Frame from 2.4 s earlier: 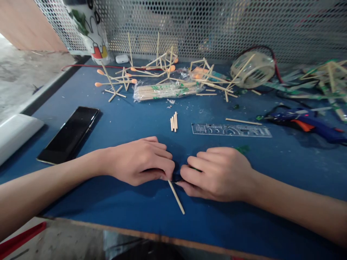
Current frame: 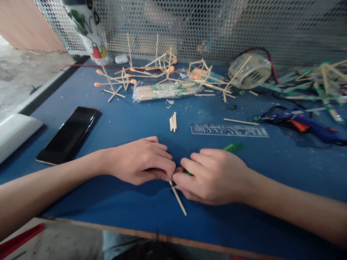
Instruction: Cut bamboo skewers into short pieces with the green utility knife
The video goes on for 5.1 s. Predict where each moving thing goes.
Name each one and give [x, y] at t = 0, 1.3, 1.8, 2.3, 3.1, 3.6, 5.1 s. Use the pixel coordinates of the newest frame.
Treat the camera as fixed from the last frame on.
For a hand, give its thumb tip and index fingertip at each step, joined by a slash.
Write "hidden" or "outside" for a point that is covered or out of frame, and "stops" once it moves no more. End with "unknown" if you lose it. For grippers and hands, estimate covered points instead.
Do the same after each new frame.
green utility knife: [231, 149] [237, 139] [232, 143] [236, 145] [239, 155] [237, 153] [238, 146]
right hand: [179, 180]/[188, 178] [190, 168]/[193, 174] [183, 178]/[189, 175] [186, 176]/[187, 180] [184, 180]/[181, 180] [184, 180]/[179, 180] [185, 177]/[191, 180]

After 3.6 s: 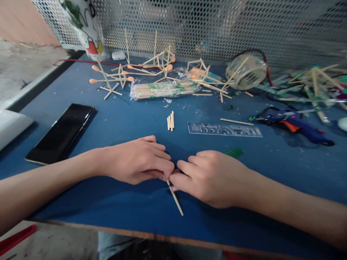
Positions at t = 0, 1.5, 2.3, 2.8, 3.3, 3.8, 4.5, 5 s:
green utility knife: [233, 153] [234, 146] [238, 149] [233, 147] [235, 149] [234, 146] [235, 147] [236, 154]
right hand: [181, 180]/[176, 180] [182, 176]/[188, 180] [183, 176]/[188, 177] [180, 180]/[188, 175] [179, 179]/[188, 178] [180, 179]/[191, 176] [181, 178]/[191, 176] [181, 177]/[185, 178]

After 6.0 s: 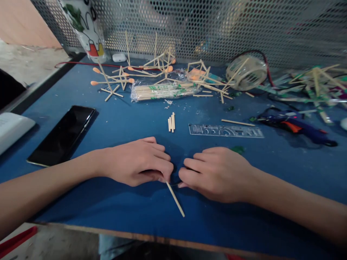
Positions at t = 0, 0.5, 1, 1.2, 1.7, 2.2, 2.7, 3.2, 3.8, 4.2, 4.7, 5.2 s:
green utility knife: [236, 150] [236, 152] [237, 151] [236, 151] [238, 159] [232, 150] [230, 150] [229, 145] [235, 152] [231, 148] [233, 148] [230, 151]
right hand: [181, 182]/[191, 180] [180, 181]/[187, 181] [180, 183]/[191, 179] [180, 182]/[190, 179] [183, 178]/[186, 182] [179, 184]/[188, 179] [182, 177]/[185, 181] [181, 179]/[188, 178] [183, 178]/[189, 182] [182, 180]/[187, 181] [182, 180]/[184, 182] [180, 178]/[183, 179]

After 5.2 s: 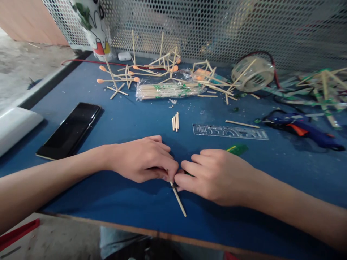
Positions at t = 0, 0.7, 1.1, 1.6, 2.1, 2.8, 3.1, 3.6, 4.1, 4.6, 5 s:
right hand: [184, 176]/[186, 177] [184, 179]/[189, 179] [188, 179]/[189, 182] [189, 177]/[189, 180] [188, 175]/[192, 177] [188, 177]/[193, 178] [188, 176]/[193, 178] [188, 175]/[189, 180] [188, 178]/[193, 180] [190, 176]/[191, 181] [188, 178]/[190, 181]

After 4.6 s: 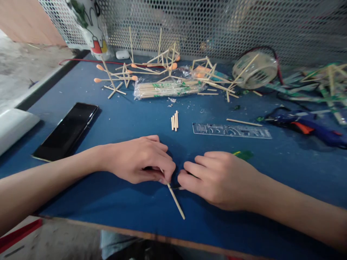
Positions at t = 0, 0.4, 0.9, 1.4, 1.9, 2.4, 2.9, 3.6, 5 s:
bamboo skewer: [173, 194] [173, 194] [173, 195] [174, 195] [174, 195] [175, 198] [174, 195] [173, 197] [186, 169]
green utility knife: [241, 155] [238, 153] [236, 150] [235, 145] [240, 158] [238, 164] [233, 149] [237, 154] [218, 167]
left hand: [167, 181]/[163, 186] [167, 182]/[164, 186] [168, 182]/[163, 186] [168, 183]/[165, 187] [169, 182]/[163, 184] [167, 179]/[162, 183] [168, 181]/[164, 186] [167, 181]/[164, 186] [174, 169]/[169, 166]
right hand: [189, 178]/[191, 183] [187, 180]/[190, 183] [188, 178]/[187, 184] [190, 175]/[189, 180] [184, 182]/[183, 184] [180, 182]/[180, 182] [184, 183]/[185, 186] [184, 182]/[185, 185] [191, 178]/[195, 158]

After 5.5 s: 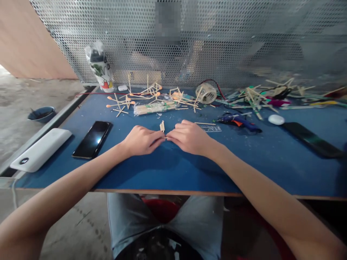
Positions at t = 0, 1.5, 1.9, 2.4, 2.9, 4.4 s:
bamboo skewer: [165, 138] [170, 148] [168, 151] [171, 144] [168, 151] [161, 159]
green utility knife: hidden [203, 140] [201, 140] [189, 140] [189, 138] [178, 146]
left hand: [163, 140]/[161, 139] [166, 148]/[165, 156] [167, 152]/[162, 160] [160, 141]/[161, 146] [160, 147]/[156, 153] [158, 155]/[158, 157]
right hand: [168, 139]/[169, 139] [174, 152]/[181, 158] [173, 154]/[175, 159] [180, 142]/[183, 146] [187, 143]/[190, 141] [174, 154]/[180, 150]

